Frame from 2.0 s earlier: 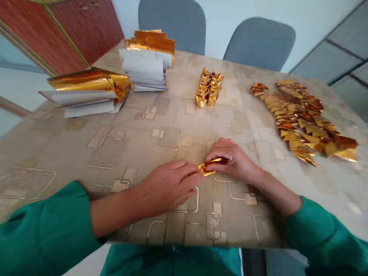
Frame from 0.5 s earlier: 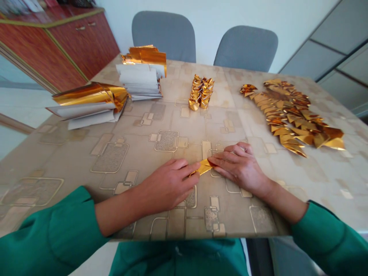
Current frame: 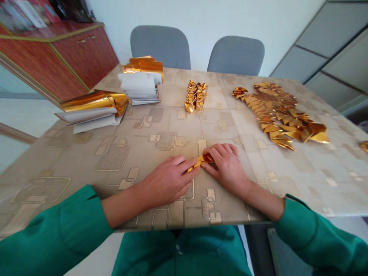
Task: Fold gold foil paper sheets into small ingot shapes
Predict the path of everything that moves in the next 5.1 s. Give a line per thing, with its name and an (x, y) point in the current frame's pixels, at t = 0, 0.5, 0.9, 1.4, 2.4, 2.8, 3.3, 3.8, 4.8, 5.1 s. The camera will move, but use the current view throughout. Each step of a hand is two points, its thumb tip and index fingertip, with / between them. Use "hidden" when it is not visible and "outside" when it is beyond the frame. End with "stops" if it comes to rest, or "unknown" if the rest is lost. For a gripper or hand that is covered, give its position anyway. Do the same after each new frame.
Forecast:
folded gold foil paper: (199, 162) (200, 162) (199, 163) (200, 162) (200, 160) (201, 160) (200, 161) (197, 160) (192, 156) (192, 154)
left hand: (191, 182)/(200, 170) (185, 198)/(198, 172) (186, 200)/(197, 172) (182, 203)/(195, 173) (192, 173)/(201, 166) (185, 174)/(197, 169) (186, 196)/(198, 169) (192, 167)/(191, 168) (189, 155)/(188, 161) (187, 153)/(187, 159)
right hand: (202, 163)/(205, 155) (205, 160)/(205, 155) (206, 160)/(205, 155) (207, 160)/(205, 153) (210, 172)/(203, 166) (217, 179)/(206, 166) (215, 182)/(204, 163) (199, 158)/(202, 160) (194, 153)/(196, 158) (206, 145)/(205, 146)

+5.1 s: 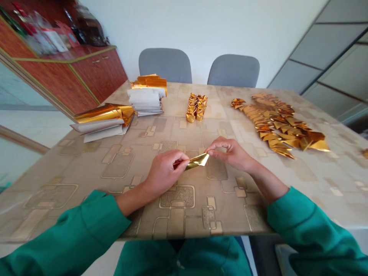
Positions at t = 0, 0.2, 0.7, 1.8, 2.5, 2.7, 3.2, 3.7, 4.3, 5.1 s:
folded gold foil paper: (193, 162) (192, 161) (197, 165) (193, 151) (184, 150) (187, 156) (188, 158) (186, 152) stops
left hand: (188, 161)/(188, 167) (187, 159)/(186, 165) (194, 165)/(196, 167) (193, 153)/(188, 152) (184, 150)/(181, 148) (186, 155)/(184, 152) (185, 158)/(184, 154) (191, 161)/(187, 157) (190, 156)/(190, 156) (192, 160)/(193, 159)
right hand: (206, 153)/(205, 155) (216, 142)/(215, 146) (198, 161)/(199, 167) (210, 143)/(205, 152) (201, 155)/(197, 142) (198, 166)/(190, 161) (199, 167)/(190, 166) (196, 162)/(197, 163) (197, 158)/(203, 162) (194, 162)/(200, 166)

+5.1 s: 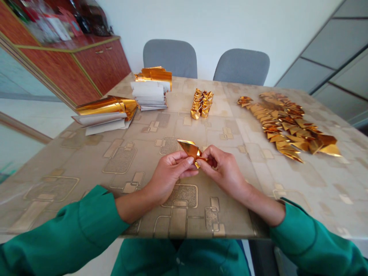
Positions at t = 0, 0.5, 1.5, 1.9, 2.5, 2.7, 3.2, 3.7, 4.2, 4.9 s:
left hand: (197, 159)/(198, 158) (197, 160)/(196, 159) (195, 159)/(193, 155) (195, 158)/(192, 154) (194, 157)/(192, 151) (191, 154)/(190, 148) (193, 157)/(192, 152) (194, 158)/(193, 152) (194, 158)/(193, 153) (196, 158)/(195, 157)
right hand: (198, 161)/(204, 165) (195, 163)/(204, 161) (195, 161)/(204, 164) (196, 160)/(206, 164) (200, 157)/(206, 165) (197, 158)/(199, 165) (192, 163)/(197, 170) (203, 154)/(202, 168) (199, 156)/(205, 165) (197, 157)/(204, 165)

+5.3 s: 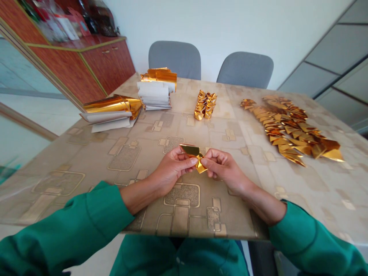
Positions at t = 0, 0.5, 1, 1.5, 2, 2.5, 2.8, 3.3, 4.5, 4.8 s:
left hand: (200, 160)/(194, 153) (201, 160)/(194, 156) (195, 149)/(197, 153) (197, 161)/(203, 162) (195, 158)/(195, 163) (194, 160)/(198, 160) (197, 159)/(196, 161) (193, 155)/(190, 154) (201, 159)/(192, 159) (200, 158)/(195, 160)
right hand: (200, 159)/(206, 167) (194, 165)/(202, 165) (200, 160)/(210, 165) (201, 162)/(206, 163) (209, 152)/(206, 146) (205, 159)/(204, 163) (208, 154)/(202, 150) (203, 164)/(199, 163) (202, 157)/(208, 162) (203, 159)/(207, 165)

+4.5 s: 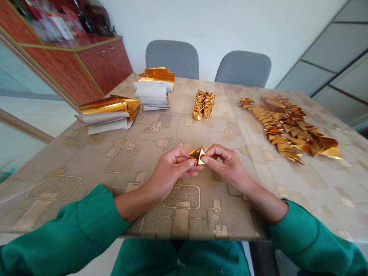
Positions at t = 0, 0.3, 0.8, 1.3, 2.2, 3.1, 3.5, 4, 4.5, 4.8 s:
left hand: (200, 160)/(191, 160) (199, 159)/(194, 161) (202, 161)/(196, 163) (200, 160)/(193, 161) (201, 162)/(197, 161) (201, 161)/(197, 162) (201, 162)/(197, 162) (200, 159)/(195, 162) (201, 162)/(198, 162) (202, 164)/(198, 164)
right hand: (202, 158)/(207, 163) (203, 160)/(207, 166) (200, 162)/(205, 165) (201, 161)/(204, 158) (200, 162)/(206, 161) (201, 164)/(208, 163) (203, 166)/(207, 166) (202, 166)/(207, 165) (203, 161)/(210, 164) (202, 162)/(208, 165)

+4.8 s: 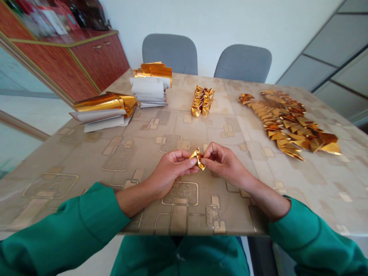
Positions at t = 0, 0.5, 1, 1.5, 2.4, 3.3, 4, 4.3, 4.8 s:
folded gold foil paper: (198, 158) (196, 155) (197, 158) (197, 155) (194, 156) (196, 151) (196, 149) (194, 149) (194, 152)
left hand: (200, 161)/(196, 161) (196, 156)/(191, 157) (198, 159)/(193, 160) (197, 158)/(193, 158) (192, 156)/(193, 156) (195, 158)/(197, 155) (199, 157)/(199, 155) (195, 155)/(194, 152) (195, 156)/(194, 155)
right hand: (200, 159)/(206, 162) (204, 154)/(206, 156) (201, 158)/(208, 163) (197, 163)/(202, 168) (200, 155)/(200, 168) (199, 159)/(203, 162) (204, 152)/(204, 161) (200, 155)/(201, 161) (208, 146)/(204, 160)

